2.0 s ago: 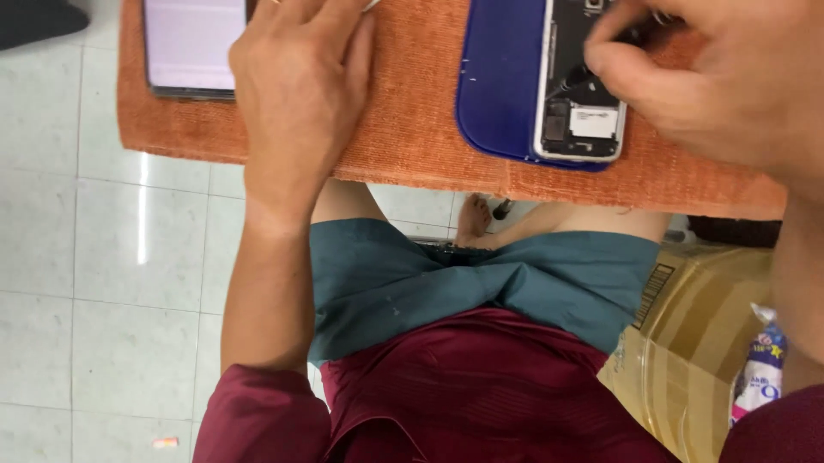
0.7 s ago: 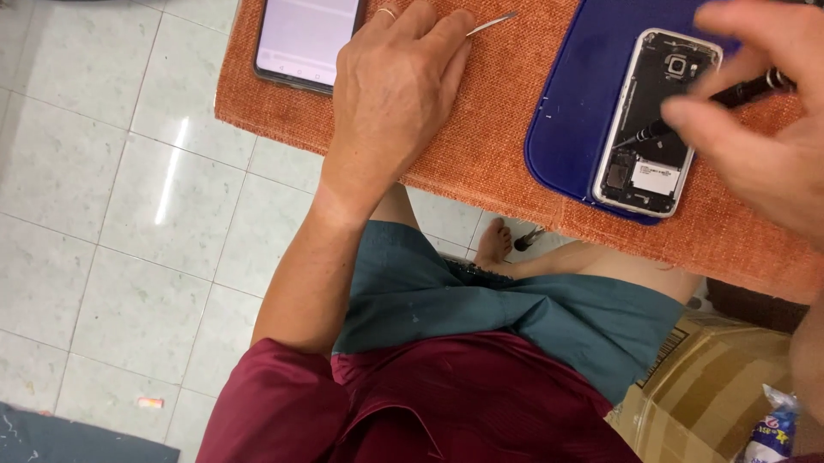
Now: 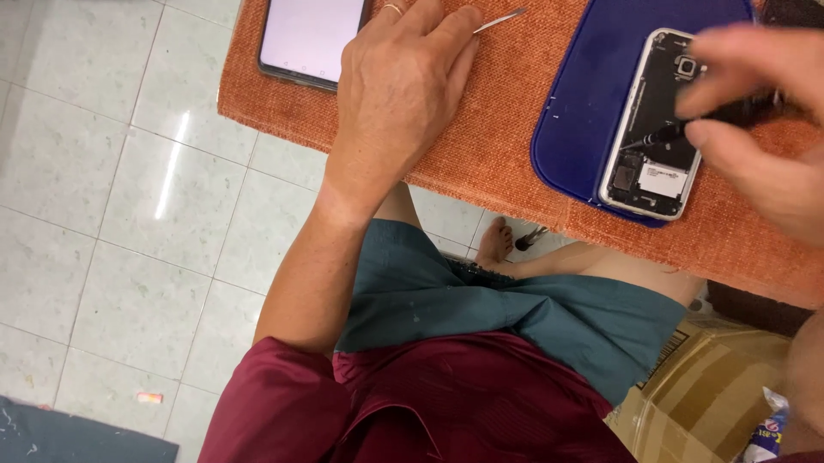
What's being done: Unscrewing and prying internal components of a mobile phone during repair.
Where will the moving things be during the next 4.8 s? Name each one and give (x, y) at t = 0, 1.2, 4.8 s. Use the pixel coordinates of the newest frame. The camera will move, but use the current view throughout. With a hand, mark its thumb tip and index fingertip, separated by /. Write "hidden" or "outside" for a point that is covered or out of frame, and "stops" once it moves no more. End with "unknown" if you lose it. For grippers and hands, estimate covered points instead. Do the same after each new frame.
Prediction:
black precision screwdriver: (708, 118) (703, 112) (717, 159)
right hand: (692, 119)/(705, 43) (685, 115)/(690, 66) (781, 143)/(769, 143)

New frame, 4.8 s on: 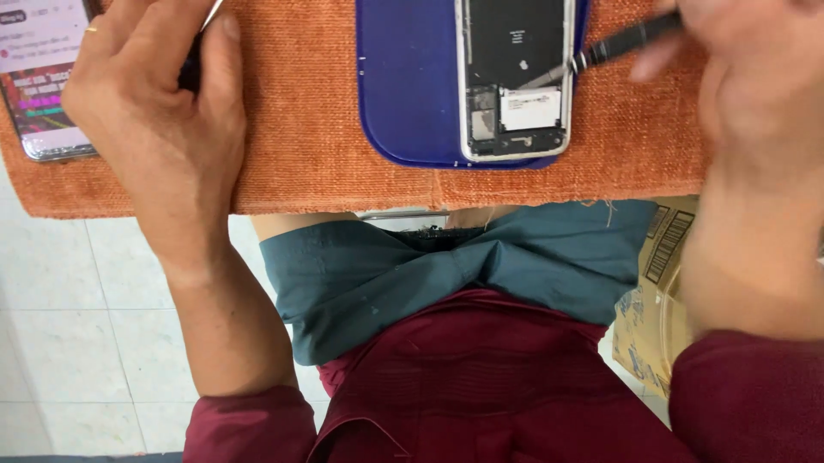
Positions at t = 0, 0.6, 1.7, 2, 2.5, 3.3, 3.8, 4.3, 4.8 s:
black precision screwdriver: (624, 42) (698, 114) (688, 125) (685, 127) (680, 130) (678, 137) (679, 138) (703, 133) (701, 131)
thin metal pry tool: (206, 23) (199, 29) (200, 29) (278, 80) (499, 157) (517, 138) (514, 141) (520, 144) (523, 143)
left hand: (214, 13)/outside (209, 16)/outside (203, 20)/(211, 5) (275, 81)/(263, 59) (500, 137)/(528, 131) (504, 123)/(540, 120) (507, 129)/(540, 121) (523, 134)/(545, 125) (528, 141)/(545, 125)
right hand: outside (729, 72)/(771, 33) (717, 79)/(758, 59) (712, 79)/(757, 61) (705, 83)/(750, 70) (699, 91)/(743, 74) (698, 95)/(750, 70) (754, 98)/(783, 71) (748, 90)/(784, 57)

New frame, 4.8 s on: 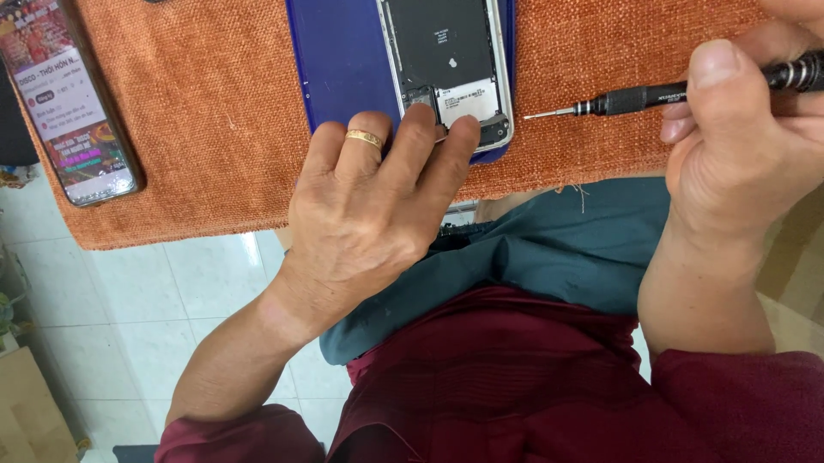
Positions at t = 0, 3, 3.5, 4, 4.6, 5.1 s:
black precision screwdriver: (676, 94) (576, 69) (565, 78) (537, 101) (634, 44) outside
thin metal pry tool: (439, 139) (297, 101) (291, 103) (291, 103) (292, 136) (90, 184)
left hand: (440, 136)/(461, 118) (283, 97)/(284, 88) (281, 99)/(280, 90) (277, 99)/(279, 90) (275, 128)/(280, 126) (52, 130)/(81, 175)
right hand: (720, 39)/outside (552, 73)/(552, 35) (537, 82)/(524, 43) (509, 90)/(458, 60) (598, 33)/(616, 4) outside

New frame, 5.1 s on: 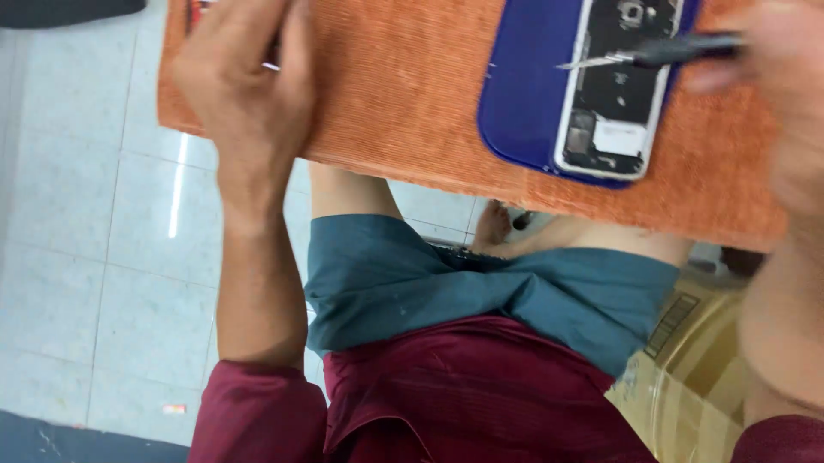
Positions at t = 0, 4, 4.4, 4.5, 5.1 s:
black precision screwdriver: (689, 49) hidden hidden (696, 142) (702, 161)
thin metal pry tool: (269, 64) (568, 165) stops
left hand: outside/(270, 52) (552, 159)/(558, 155) (546, 155)/(554, 159) (544, 153)/(551, 163) (543, 151)/(558, 155)

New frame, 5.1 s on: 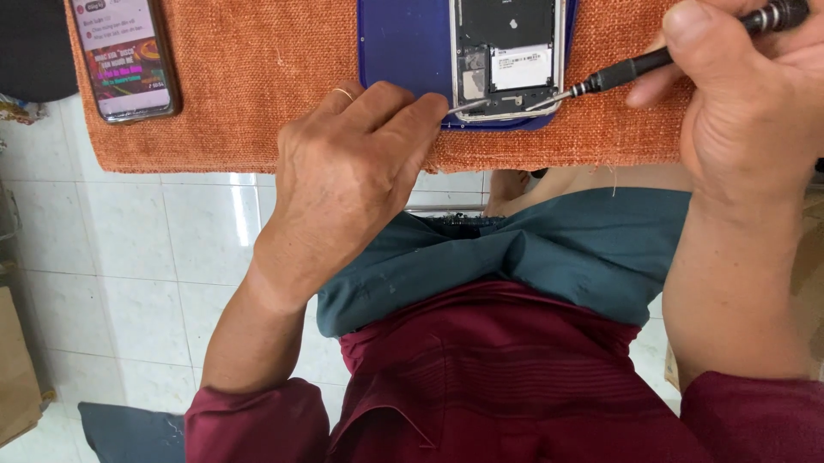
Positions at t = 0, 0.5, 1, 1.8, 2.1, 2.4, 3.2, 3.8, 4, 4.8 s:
black precision screwdriver: (663, 57) (634, 54) (624, 62) (617, 62) (615, 64) (611, 64) stops
thin metal pry tool: (451, 111) (463, 112) (463, 112) (466, 111) (466, 111) (465, 111) (445, 87) (462, 108) (463, 110) (471, 115)
left hand: (422, 104)/(438, 105) (427, 104)/(438, 116) (414, 104)/(429, 128) (411, 101)/(421, 141) (406, 100)/(418, 142) (408, 101)/(419, 143) (432, 96)/(430, 86) (447, 109)/(449, 101) (448, 110)/(450, 103) (447, 110)/(443, 126)
right hand: (689, 4)/(690, 24) outside/(664, 26) (637, 8)/(649, 32) (625, 7)/(656, 15) (619, 10)/(646, 26) (618, 11)/(644, 23) (617, 12)/(645, 44) (618, 10)/(647, 44) (618, 11)/(648, 42) (616, 16)/(647, 37)

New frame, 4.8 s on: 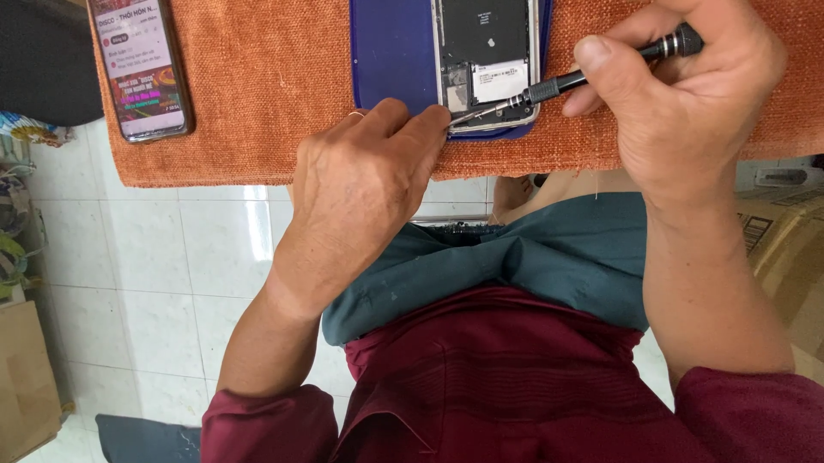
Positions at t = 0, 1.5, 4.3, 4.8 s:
black precision screwdriver: (582, 77) (552, 75) hidden hidden
thin metal pry tool: (453, 123) hidden (398, 100) (405, 104)
left hand: (430, 119)/(428, 134) (269, 47)/(269, 94) (384, 93)/(383, 95) (389, 95)/(392, 97)
right hand: (584, 28)/(613, 46) (595, 20)/(594, 62) unknown

